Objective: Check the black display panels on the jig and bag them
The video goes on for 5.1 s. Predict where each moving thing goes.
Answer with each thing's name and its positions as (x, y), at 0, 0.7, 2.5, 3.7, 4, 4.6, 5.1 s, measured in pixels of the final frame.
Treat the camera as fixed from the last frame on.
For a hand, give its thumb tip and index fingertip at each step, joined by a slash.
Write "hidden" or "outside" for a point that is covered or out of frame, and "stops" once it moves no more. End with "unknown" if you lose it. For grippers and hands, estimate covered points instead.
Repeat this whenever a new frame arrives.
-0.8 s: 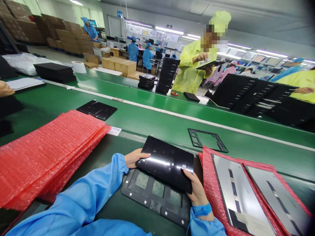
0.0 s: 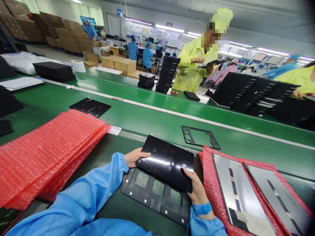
black display panel with silver back: (166, 163) (166, 163) (174, 157) (169, 176) (167, 181) (162, 181) (163, 182)
black plastic frame: (200, 138) (200, 138) (172, 127) (174, 181) hidden hidden hidden
left hand: (152, 155)/(155, 153) (152, 155)/(155, 153) (157, 119)/(158, 120) (144, 161)/(145, 154) (145, 154)/(153, 155) (142, 163)/(144, 156) (142, 162)/(144, 156)
right hand: (183, 167)/(181, 162) (183, 168)/(181, 162) (195, 171)/(192, 164) unknown

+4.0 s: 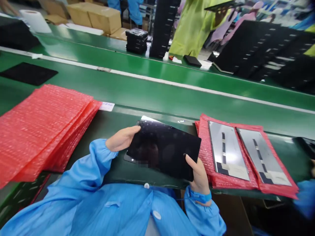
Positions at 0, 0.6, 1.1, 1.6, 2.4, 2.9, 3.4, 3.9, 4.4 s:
black display panel with silver back: (164, 148) (157, 148) (157, 148) (157, 147) (159, 144) (161, 146) (156, 147) (162, 146) (161, 135)
left hand: (140, 127)/(150, 127) (140, 135)/(141, 129) (140, 135)/(141, 129) (140, 138)/(141, 131) (139, 137)/(139, 131) (140, 152)/(140, 130) (141, 142)/(138, 128) (139, 133)/(142, 126) (128, 124)/(131, 119)
right hand: (186, 154)/(185, 145) (177, 153)/(185, 142) (177, 153)/(186, 142) (176, 154)/(184, 144) (175, 153)/(179, 143) (172, 156)/(178, 143) (159, 136)/(160, 131) (184, 141)/(183, 134) (181, 161)/(182, 145)

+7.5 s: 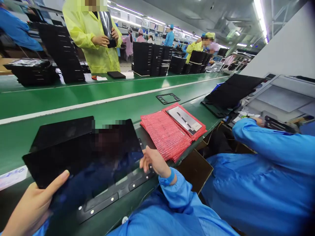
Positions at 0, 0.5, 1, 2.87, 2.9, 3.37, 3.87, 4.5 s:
red bubble wrap bag: (165, 133) (165, 125) (164, 129) (166, 132) stops
right hand: (145, 146)/(138, 158) (177, 137)/(174, 131) (161, 148)/(163, 138) (130, 153)/(128, 153) stops

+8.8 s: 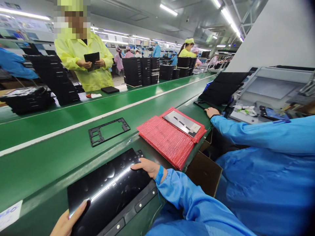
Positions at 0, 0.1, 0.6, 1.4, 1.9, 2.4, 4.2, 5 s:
black display panel with silver back: (109, 191) (111, 190) (113, 177) (123, 166) (135, 145) hidden (122, 191) (120, 191)
black plastic frame: (109, 131) (109, 131) (103, 134) (87, 150) (103, 197) (110, 199) hidden hidden
left hand: (87, 200)/(93, 196) (81, 197)/(91, 193) (90, 144)/(83, 142) (61, 162)/(68, 156) (71, 210)/(77, 194) (84, 204)/(85, 191) (92, 214)/(88, 202) (91, 217)/(91, 200)
right hand: (131, 168)/(129, 167) (132, 167)/(130, 166) (138, 161)/(134, 159) (141, 158)/(140, 150) (150, 152)/(146, 148) unknown

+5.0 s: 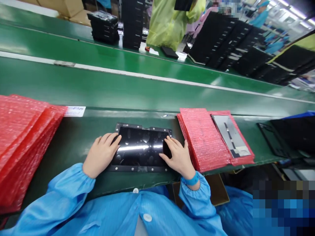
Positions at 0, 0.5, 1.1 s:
left hand: (119, 148)/(122, 137) (124, 155)/(122, 136) (120, 143)/(122, 132)
right hand: (161, 154)/(164, 139) (156, 153)/(159, 138) (150, 137)/(150, 129)

